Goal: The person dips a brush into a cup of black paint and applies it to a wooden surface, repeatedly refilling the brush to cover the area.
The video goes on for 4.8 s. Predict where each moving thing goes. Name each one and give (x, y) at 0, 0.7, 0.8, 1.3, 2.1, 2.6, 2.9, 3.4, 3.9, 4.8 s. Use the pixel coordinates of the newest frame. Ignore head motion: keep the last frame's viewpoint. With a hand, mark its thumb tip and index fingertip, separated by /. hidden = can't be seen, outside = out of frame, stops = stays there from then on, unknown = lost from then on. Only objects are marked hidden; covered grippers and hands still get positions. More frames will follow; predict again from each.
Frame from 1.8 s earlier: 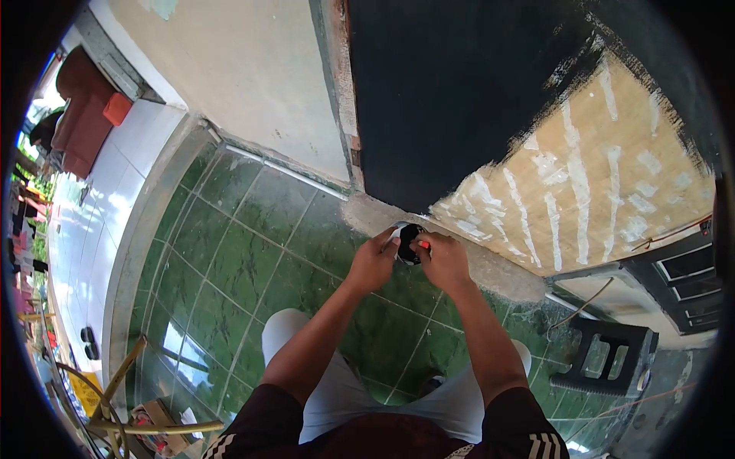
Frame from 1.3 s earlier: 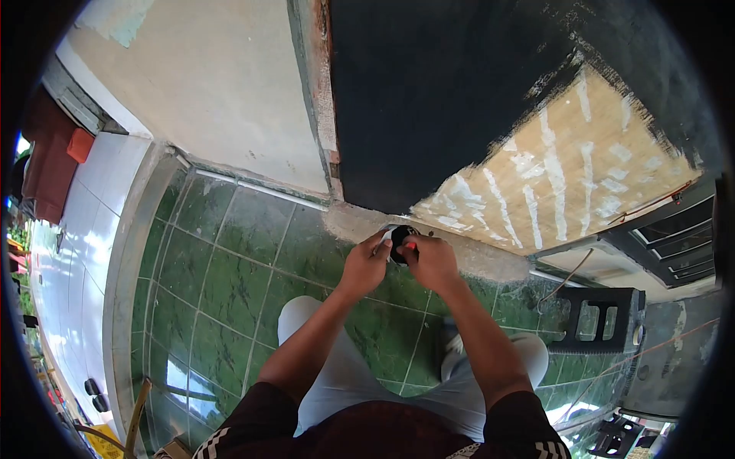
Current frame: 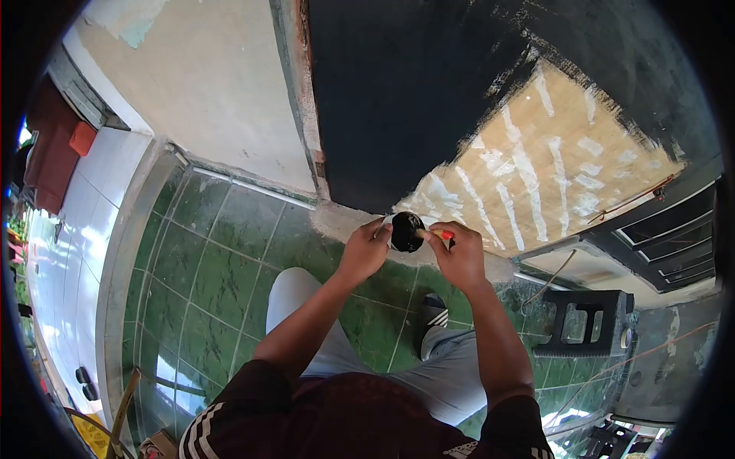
small cup of black paint: (405, 232) (409, 233) (410, 234) (403, 219) (393, 226) (388, 273) (389, 282) stops
paintbrush with red-tipped handle: (430, 234) (433, 242) (436, 241) (445, 219) (516, 97) (430, 180) (559, 12) (484, 67) (441, 102) hidden
left hand: (386, 226)/(390, 231) (392, 226)/(395, 229) (392, 227)/(396, 228) (384, 213)/(390, 217) (375, 222)/(381, 225) (373, 270)/(377, 273) (376, 278)/(378, 277) stops
right hand: (429, 234)/(436, 230) (432, 245)/(436, 237) (432, 245)/(437, 237) (446, 228)/(453, 219) (518, 107)/(516, 95) (437, 184)/(429, 176) (554, 29)/(554, 19) (484, 75)/(481, 69) (452, 113)/(443, 102) outside

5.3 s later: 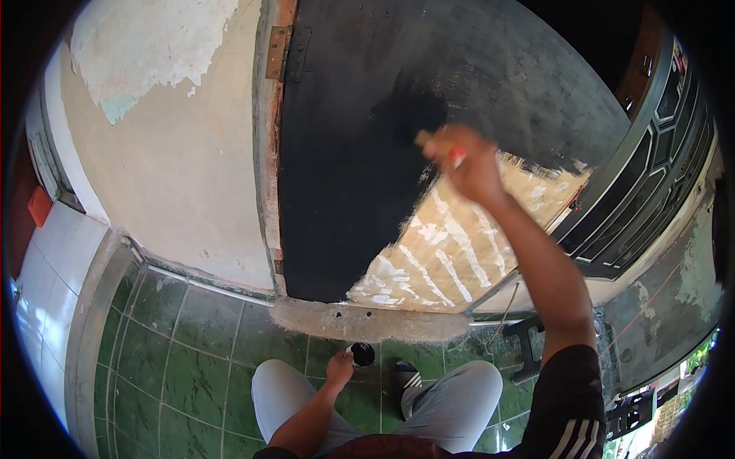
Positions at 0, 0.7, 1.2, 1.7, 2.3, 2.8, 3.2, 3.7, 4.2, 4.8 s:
paintbrush with red-tipped handle: (433, 143) (512, 102) (427, 162) (389, 182) (418, 124) (512, 105) (431, 196) (378, 238) (420, 153) (484, 103)
right hand: (436, 155)/(431, 149) (508, 104)/(509, 104) (430, 167)/(428, 164) (400, 192)/(391, 185) (425, 146)/(418, 135) (508, 122)/(505, 118) (434, 206)/(429, 200) (387, 251)/(381, 241) (422, 179)/(420, 171) (474, 126)/(473, 117)

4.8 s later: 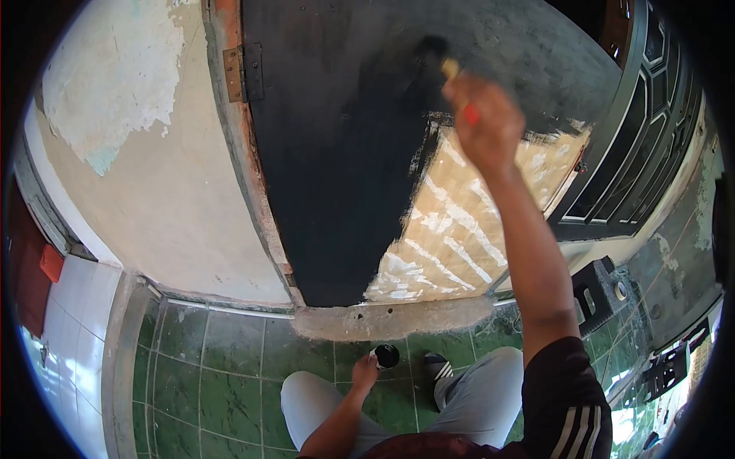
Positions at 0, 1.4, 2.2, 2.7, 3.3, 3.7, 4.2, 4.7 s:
small cup of black paint: (386, 357) (388, 329) (392, 320) (405, 316) (405, 320) (403, 319) (398, 315) (393, 314)
paintbrush with red-tipped handle: (454, 77) (463, 155) (461, 271) (424, 306) (412, 311) stops
left hand: (373, 356)/(377, 357) (374, 322)/(377, 329) (377, 313)/(375, 313) (393, 309)/(389, 310) (395, 310)/(396, 313) (393, 309)/(395, 314) (387, 307)/(389, 311) (382, 306)/(384, 310)
right hand: (448, 104)/(445, 95) (461, 169)/(457, 165) (462, 269)/(464, 264) (424, 310)/(424, 302) (412, 321)/(412, 314) (410, 317)/(410, 311) (410, 314)/(409, 307) (409, 310)/(411, 305)

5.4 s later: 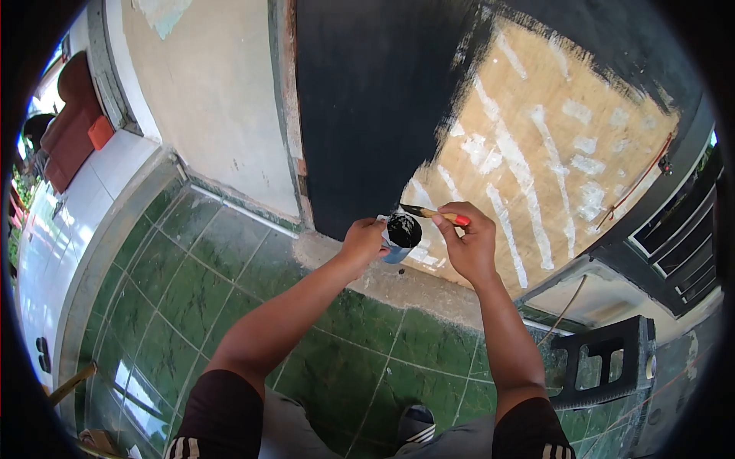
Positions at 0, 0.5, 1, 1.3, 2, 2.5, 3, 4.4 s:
small cup of black paint: (401, 235) (422, 203) (412, 230) (415, 228) (420, 235) (425, 249) (426, 250) (396, 268)
paintbrush with red-tipped handle: (433, 215) (522, 76) (446, 169) (549, 19) (507, 30) (477, 50) (428, 137) (474, 139)
left hand: (383, 219)/(386, 226) (405, 182)/(404, 189) (401, 208)/(404, 218) (404, 209)/(405, 217) (411, 216)/(411, 224) (415, 228)/(418, 240) (415, 229)/(418, 241) (391, 249)/(388, 251)
right hand: (436, 218)/(441, 213) (518, 84)/(518, 77) (449, 174)/(445, 166) (529, 44)/(529, 35) (497, 64)/(489, 53) (470, 56)/(469, 52) (433, 137)/(431, 137) (469, 144)/(468, 144)

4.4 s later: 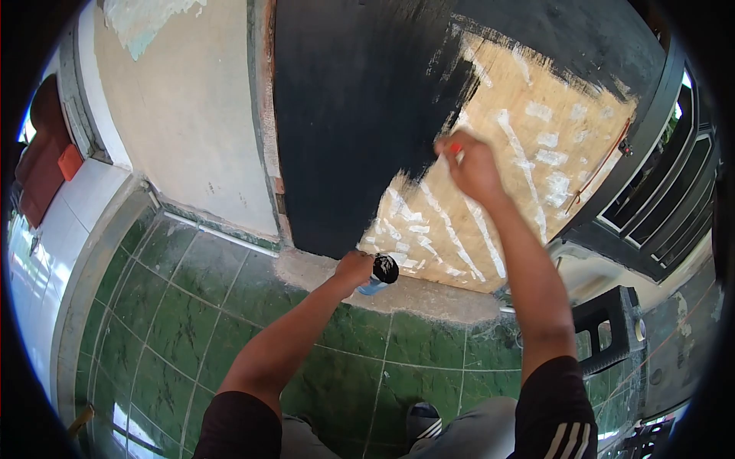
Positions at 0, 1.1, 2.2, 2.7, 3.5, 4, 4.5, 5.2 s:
small cup of black paint: (381, 273) (392, 267) (415, 265) (424, 275) (421, 253) (427, 252) (426, 243) (427, 244)
paintbrush with red-tipped handle: (448, 146) (460, 145) (519, 64) (485, 171) (433, 242) (449, 233) (462, 224) (459, 222)
left hand: (375, 256)/(372, 259) (383, 249)/(383, 256) (395, 254)/(394, 264) (406, 273)/(401, 280) (406, 250)/(398, 248) (412, 251)/(402, 249) (410, 243)/(403, 244) (411, 240)/(401, 242)
right hand: (444, 151)/(442, 151) (462, 164)/(457, 157) (523, 76)/(519, 67) (486, 180)/(485, 172) (426, 247)/(432, 242) (443, 234)/(447, 228) (461, 220)/(466, 215) (462, 214)/(467, 214)

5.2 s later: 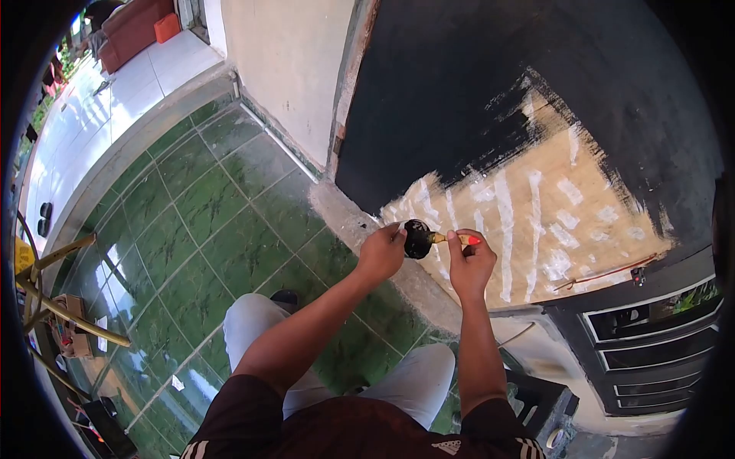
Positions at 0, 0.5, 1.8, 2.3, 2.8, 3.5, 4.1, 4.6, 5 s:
paintbrush with red-tipped handle: (444, 238) (463, 239) (491, 213) (606, 132) (519, 164) (556, 155) (517, 177) (467, 201) (577, 103)
left hand: (403, 229)/(399, 226) (403, 231)/(400, 227) (403, 223)/(404, 223) (387, 232)/(387, 237) (388, 243)/(389, 242) (402, 238)/(402, 245) (405, 242)/(405, 243) (400, 242)/(399, 242) (400, 239)/(398, 237)
right hand: (449, 233)/(455, 236) (475, 233)/(478, 236) (498, 217)/(502, 216) (594, 138)/(599, 129) (515, 173)/(512, 164) (550, 169)/(546, 154) (517, 185)/(512, 180) (471, 216)/(467, 210) (564, 128)/(561, 113)

